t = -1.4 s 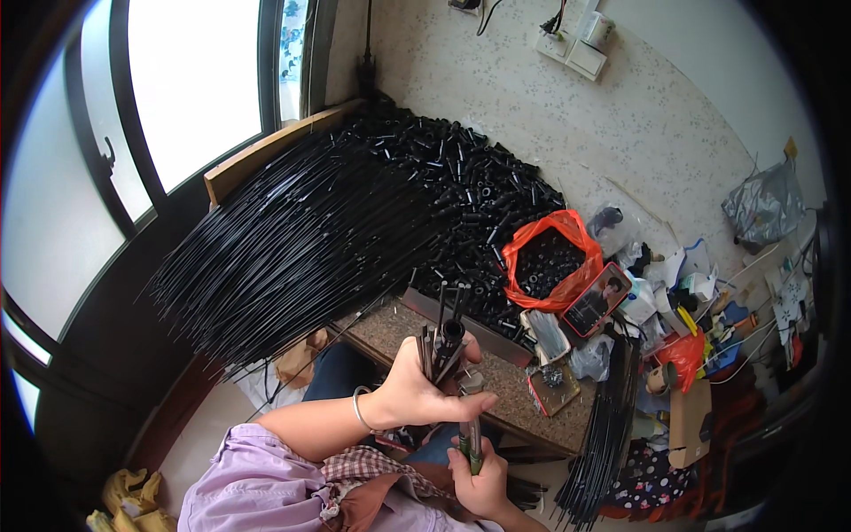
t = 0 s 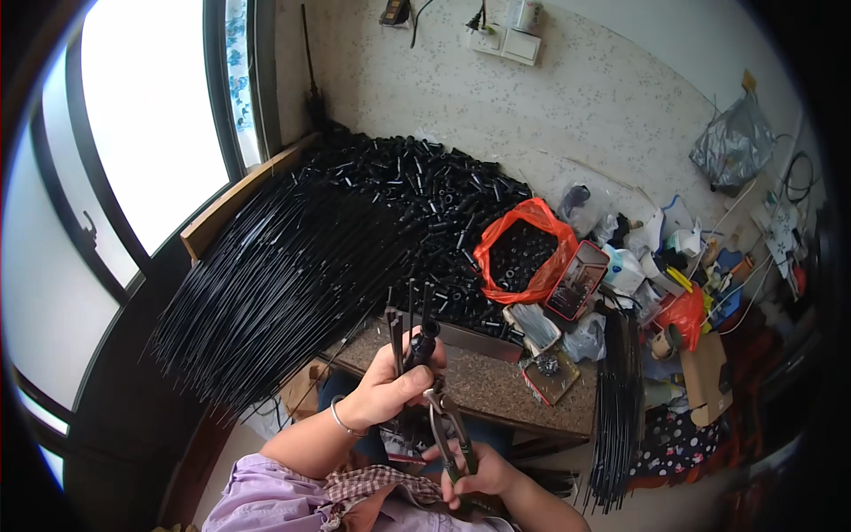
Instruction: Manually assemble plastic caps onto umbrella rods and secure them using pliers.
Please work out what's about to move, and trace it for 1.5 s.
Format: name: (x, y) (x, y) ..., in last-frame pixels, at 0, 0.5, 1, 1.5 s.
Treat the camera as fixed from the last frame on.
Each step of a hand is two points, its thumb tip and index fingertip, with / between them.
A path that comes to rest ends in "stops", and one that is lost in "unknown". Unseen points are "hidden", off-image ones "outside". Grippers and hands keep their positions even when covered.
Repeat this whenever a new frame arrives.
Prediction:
bundle of black umbrella ribs: (412, 348) (417, 343) (432, 349) (438, 349)
green-handled pliers: (448, 432) (449, 429) (465, 430) (471, 437)
left hand: (431, 378)/(437, 363) (454, 377)/(442, 366) (466, 419)/(456, 372) (470, 402)/(449, 371)
right hand: (459, 473)/(446, 455) (447, 473)/(440, 453) (460, 464)/(465, 437) (470, 462)/(453, 434)

